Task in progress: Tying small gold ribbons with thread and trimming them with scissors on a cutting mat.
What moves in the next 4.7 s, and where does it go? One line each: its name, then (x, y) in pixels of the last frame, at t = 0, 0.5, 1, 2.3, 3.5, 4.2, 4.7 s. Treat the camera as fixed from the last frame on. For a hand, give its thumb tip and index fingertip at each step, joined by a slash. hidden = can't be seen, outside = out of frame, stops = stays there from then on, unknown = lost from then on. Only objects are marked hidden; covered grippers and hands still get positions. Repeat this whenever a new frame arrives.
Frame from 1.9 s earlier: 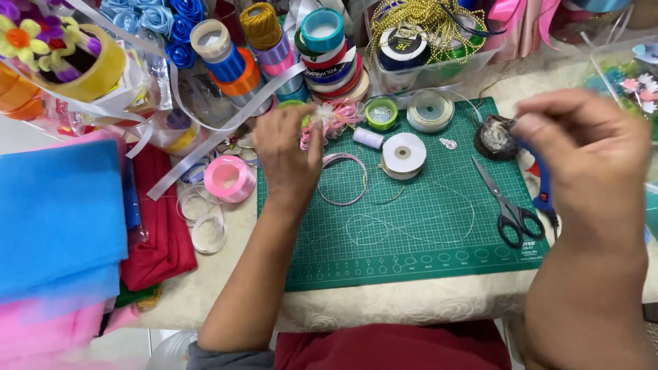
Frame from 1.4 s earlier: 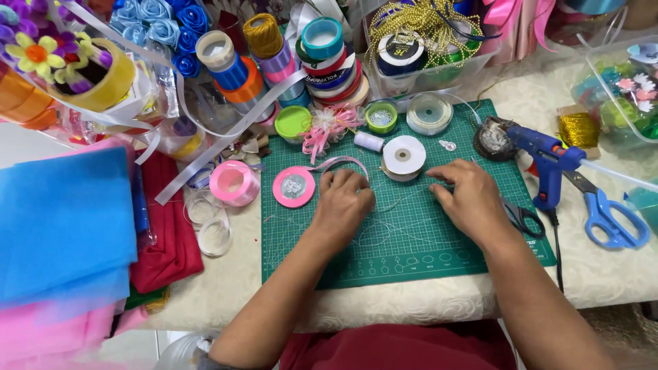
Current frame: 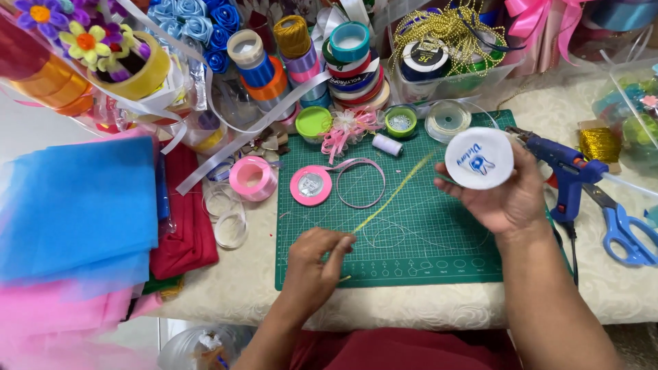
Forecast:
white spool of gold ribbon: (479, 158) (473, 156) (464, 168) (428, 156) stops
length of thin gold ribbon: (386, 203) (333, 214) (286, 209) (408, 110) (391, 109) (396, 129) (399, 143)
left hand: (351, 240)/(356, 244) (230, 240)/(249, 244) (125, 276)/(136, 279) (388, 117)/(410, 116) (365, 93)/(390, 101) (274, 68)/(298, 40) (377, 99)/(410, 96)
right hand: (515, 145)/(473, 137) (473, 159)/(481, 129) (487, 160)/(460, 146) (429, 128)/(418, 110) (403, 108)/(392, 102) (397, 146)/(381, 144) (407, 148)/(399, 152)

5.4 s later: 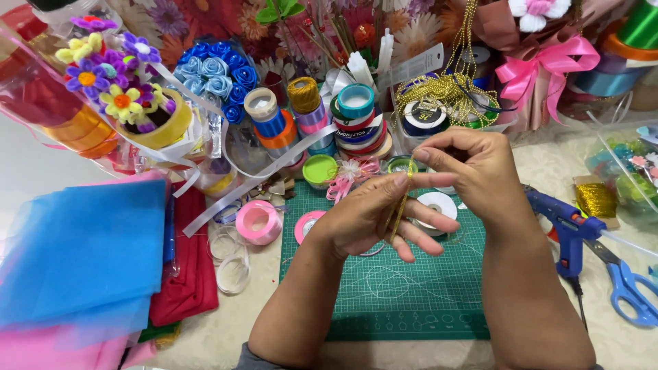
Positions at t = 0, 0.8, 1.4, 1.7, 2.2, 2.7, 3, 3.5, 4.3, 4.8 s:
length of thin gold ribbon: (403, 200) (293, 160) (278, 153) (291, 150) (362, 197) (430, 203) (429, 210) (312, 142) (414, 197) (310, 144)
left hand: (406, 175)/(453, 183) (269, 131)/(290, 111) (254, 130)/(272, 110) (272, 128)/(296, 109) (344, 139)/(374, 137) (430, 201)/(465, 219) (430, 204)/(470, 224) (282, 125)/(301, 96) (416, 206)/(444, 218) (280, 126)/(296, 94)
right hand: (418, 150)/(419, 153) (429, 186)/(435, 189) (431, 194)/(438, 202) (421, 240)/(427, 241) (422, 246)/(423, 245) (444, 148)/(446, 153) (431, 152)/(432, 155) (387, 210)/(377, 203) (419, 166)/(419, 169) (375, 193)/(366, 194)

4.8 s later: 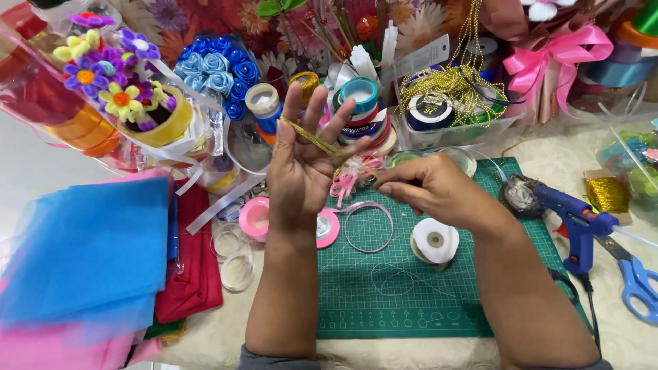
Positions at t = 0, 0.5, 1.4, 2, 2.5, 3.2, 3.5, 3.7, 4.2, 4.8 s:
black-handled scissors: (560, 283) (560, 283) (560, 283) (547, 277) (458, 300) (452, 264) (538, 269) (535, 272) (573, 285) (573, 285)
length of thin gold ribbon: (314, 139) (398, 176) (383, 201) (374, 194) (391, 205) (397, 207) (378, 163) (376, 158) (389, 164) (376, 153)
left hand: (283, 120)/(299, 87) (394, 179)/(417, 174) (378, 197)/(384, 211) (373, 195)/(383, 209) (389, 206)/(401, 220) (399, 211)/(410, 228) (372, 142)/(412, 141) (355, 130)/(393, 114) (368, 145)/(403, 123) (360, 138)/(397, 116)
right hand: (380, 188)/(371, 189) (432, 169)/(424, 173) (557, 288)/(550, 275) (567, 316)/(584, 299) (450, 345)/(468, 325) (448, 294)/(467, 301) (545, 297)/(571, 292) (554, 300)/(562, 295) (391, 181)/(406, 158) (390, 163)/(392, 157)

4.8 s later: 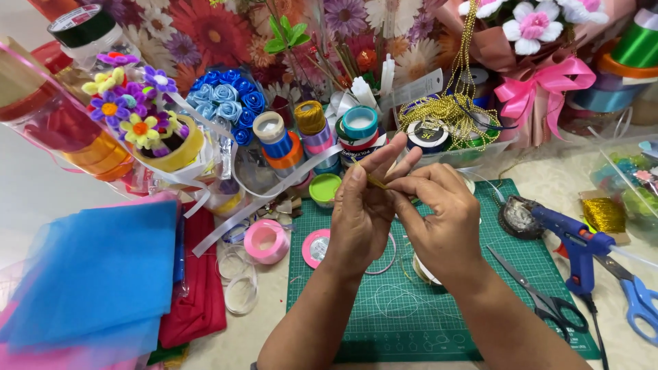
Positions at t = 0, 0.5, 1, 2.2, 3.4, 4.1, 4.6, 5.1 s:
length of thin gold ribbon: (375, 182) (408, 163) (436, 157) (400, 180) (374, 169) (374, 170) (370, 172) (387, 179)
left hand: (359, 169)/(394, 148) (392, 176)/(410, 148) (390, 178)/(388, 144) (397, 183)/(402, 179) (393, 171)/(397, 165) (392, 167)/(393, 162) (389, 170)/(389, 164) (379, 178)/(386, 158)
right hand: (388, 190)/(390, 185) (425, 170)/(422, 171) (454, 164)/(458, 165) (418, 183)/(419, 187) (401, 172)/(404, 177) (392, 176)/(389, 168) (397, 171)/(395, 171) (397, 175)/(397, 178)

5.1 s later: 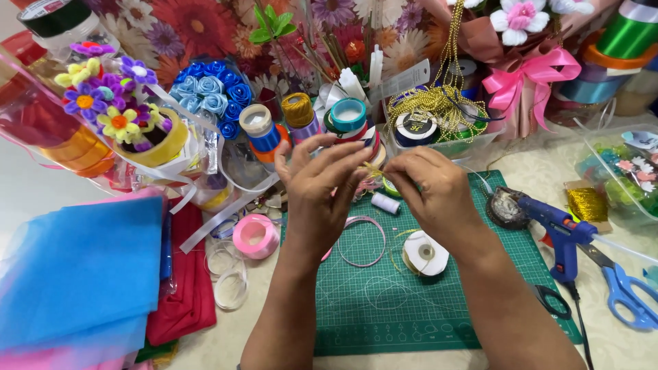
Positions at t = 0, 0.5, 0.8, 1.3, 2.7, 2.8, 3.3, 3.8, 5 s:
length of thin gold ribbon: (374, 172) (368, 187) (360, 197) hidden (366, 151) (367, 151) (372, 149) (379, 155) (388, 161)
strand of white thread: (411, 297) (411, 297) (411, 297) (411, 297) (411, 297) (412, 290) (407, 291) (337, 293) (333, 269)
left hand: (366, 170)/(372, 150) (369, 194)/(367, 200) (364, 204)/(360, 217) (371, 198)/(370, 189) (351, 165)/(359, 175) (353, 164)/(361, 173) (363, 166)/(369, 167) (371, 169)/(377, 169) (380, 174)/(385, 175)
right hand: (384, 167)/(384, 170) (370, 186)/(369, 191) (364, 198)/(361, 202) (373, 185)/(372, 187) (440, 248)/(442, 245) (449, 246)/(455, 255) (439, 246)/(449, 251) (400, 199)/(396, 192) (395, 179)/(387, 175)

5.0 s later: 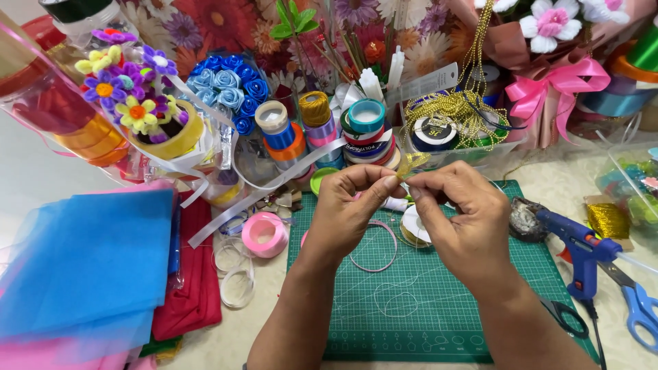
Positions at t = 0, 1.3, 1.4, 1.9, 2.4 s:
length of thin gold ribbon: (410, 166) (407, 164) (408, 164) (408, 164) (402, 183)
left hand: (401, 179)/(406, 181) (395, 184)/(399, 185) (395, 183)/(399, 183) (393, 185)/(399, 181) (406, 193)/(407, 197)
right hand: (416, 185)/(408, 180) (407, 183)/(394, 169) (409, 183)/(394, 170) (406, 183)/(394, 168) (405, 193)/(399, 182)

